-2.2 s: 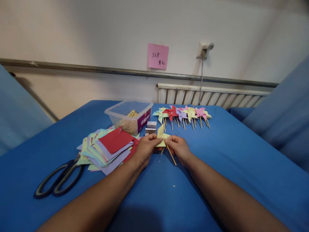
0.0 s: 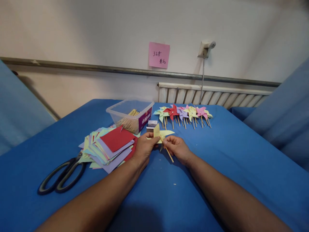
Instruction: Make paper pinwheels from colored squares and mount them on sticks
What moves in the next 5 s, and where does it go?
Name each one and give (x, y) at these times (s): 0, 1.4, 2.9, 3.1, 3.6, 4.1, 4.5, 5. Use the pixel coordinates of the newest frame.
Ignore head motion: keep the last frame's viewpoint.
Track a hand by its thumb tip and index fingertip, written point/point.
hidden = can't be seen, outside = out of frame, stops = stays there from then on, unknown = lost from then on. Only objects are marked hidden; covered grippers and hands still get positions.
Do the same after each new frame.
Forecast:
thin wooden stick: (168, 153) (161, 157) (168, 151) stops
right hand: (162, 141)/(165, 145) (161, 151)/(156, 154) (163, 139)/(164, 146) (163, 140)/(164, 146) (162, 141)/(164, 146) (162, 140)/(165, 145) stops

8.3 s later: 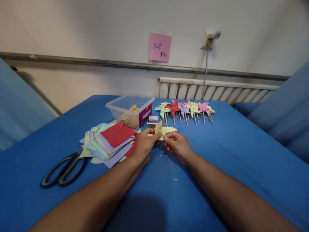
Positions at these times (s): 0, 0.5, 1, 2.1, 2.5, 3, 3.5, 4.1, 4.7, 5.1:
right hand: (163, 137)/(166, 140) (163, 136)/(166, 140) (163, 136)/(166, 139) (163, 136)/(167, 139) (163, 136)/(166, 140) (164, 135)/(167, 141) (164, 136)/(167, 141) (163, 136)/(168, 142) (165, 133)/(168, 136) (167, 135)/(167, 130)

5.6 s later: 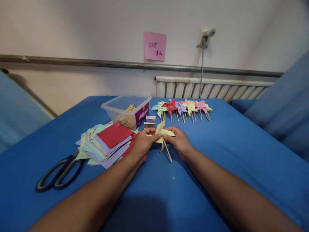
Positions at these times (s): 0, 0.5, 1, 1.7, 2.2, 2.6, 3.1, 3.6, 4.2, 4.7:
yellow paper pinwheel head: (161, 133) (162, 134) (162, 134) (163, 134) (163, 134) (163, 134) (158, 131) (156, 128) (160, 128) (158, 127)
thin wooden stick: (167, 150) (167, 151) (165, 152) (167, 152) (167, 152) (167, 152) (164, 147) (161, 142) (165, 145) (165, 143)
left hand: (163, 134)/(158, 133) (163, 135)/(159, 132) (164, 134)/(159, 133) (164, 135)/(160, 133) (163, 134)/(159, 133) (163, 134)/(159, 133) (159, 130)/(155, 130) (157, 128)/(153, 128) (157, 128)/(155, 127) (155, 127)/(152, 125)
right hand: (162, 135)/(164, 132) (162, 135)/(164, 132) (162, 137)/(164, 132) (163, 136)/(165, 131) (163, 136)/(165, 132) (164, 134)/(165, 133) (165, 132)/(170, 128) (160, 140)/(161, 141) (160, 136)/(162, 138) (161, 136)/(161, 137)

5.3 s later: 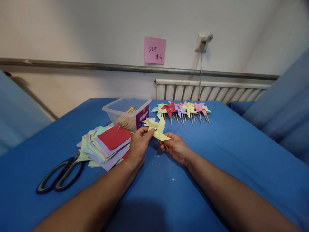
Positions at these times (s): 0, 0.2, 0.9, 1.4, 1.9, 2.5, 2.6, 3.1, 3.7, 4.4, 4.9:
yellow paper pinwheel head: (157, 130) (157, 130) (157, 130) (162, 136) (162, 136) (158, 135) (158, 134) (158, 134) (159, 134) (158, 134) (161, 130)
thin wooden stick: (164, 145) (164, 144) (160, 146) (164, 153) (164, 153) (162, 150) (162, 150) (161, 151) (160, 153) (159, 152) (163, 148)
left hand: (156, 129)/(154, 132) (157, 130)/(155, 134) (158, 130)/(157, 130) (163, 135)/(163, 133) (163, 135)/(162, 134) (159, 133)/(157, 132) (159, 133)/(157, 133) (162, 134)/(159, 134) (162, 135)/(160, 136) (160, 133)/(157, 134) (157, 130)/(160, 131)
right hand: (160, 139)/(162, 139) (160, 139)/(160, 139) (160, 140)/(161, 138) (165, 134)/(166, 133) (168, 130)/(168, 135) (159, 141)/(162, 136) (160, 140)/(162, 137) (164, 136)/(165, 124) (167, 134)/(167, 124) (155, 143)/(162, 138) (159, 139)/(164, 136)

